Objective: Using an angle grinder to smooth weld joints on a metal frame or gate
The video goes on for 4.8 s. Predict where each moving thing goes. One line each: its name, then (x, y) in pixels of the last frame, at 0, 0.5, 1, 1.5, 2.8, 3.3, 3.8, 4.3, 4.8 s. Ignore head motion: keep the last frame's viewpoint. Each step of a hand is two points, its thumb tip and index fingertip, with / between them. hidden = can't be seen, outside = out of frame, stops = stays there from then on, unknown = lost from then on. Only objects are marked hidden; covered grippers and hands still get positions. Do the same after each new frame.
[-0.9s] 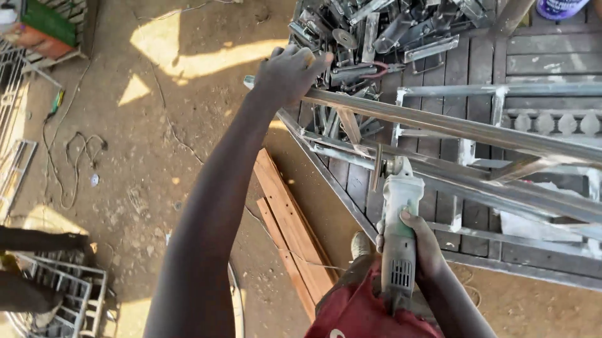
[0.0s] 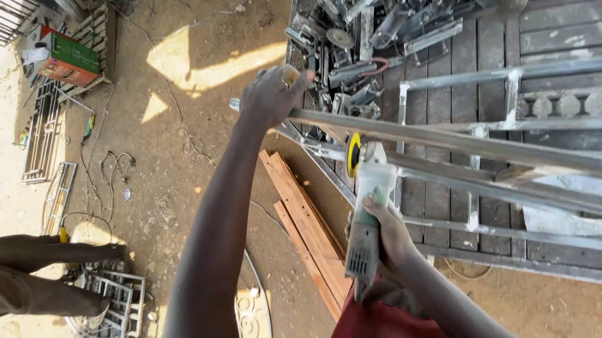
angle grinder with yellow disc: (371, 199) (371, 198) (373, 189) (372, 182) (374, 181) (374, 183) (377, 190) (374, 186) (400, 199)
long welded steel tube frame: (461, 164) (458, 156) (457, 145) (453, 143) (460, 144) (463, 147) (463, 147) (467, 151) (469, 135)
left hand: (313, 69)/(300, 85) (311, 63)/(300, 81) (311, 56)/(301, 73) (310, 54)/(300, 70) (311, 51)/(299, 71) (309, 54)/(298, 72) (310, 55)/(298, 74) (310, 58)/(298, 77) (295, 43)/(293, 74)
right hand: (362, 202)/(361, 202) (362, 201)/(363, 198) (360, 196)/(365, 189) (359, 186)/(364, 180) (362, 187)/(366, 181) (363, 191)/(367, 185) (367, 197)/(369, 190) (361, 197)/(365, 186) (390, 209)/(391, 200)

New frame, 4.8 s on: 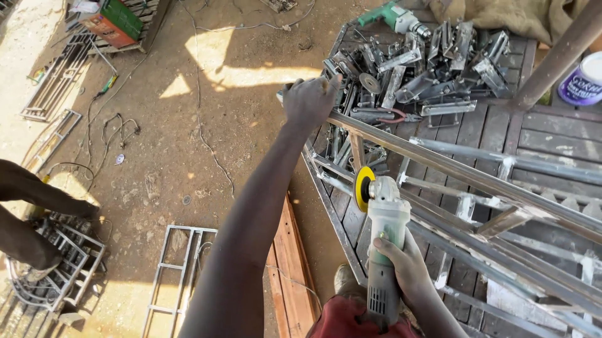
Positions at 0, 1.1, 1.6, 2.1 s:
long welded steel tube frame: (461, 197) (385, 181) (365, 188) (334, 141)
left hand: (339, 75)/(327, 100) (293, 113)/(293, 136) (304, 136)/(304, 153) (287, 97)/(295, 107)

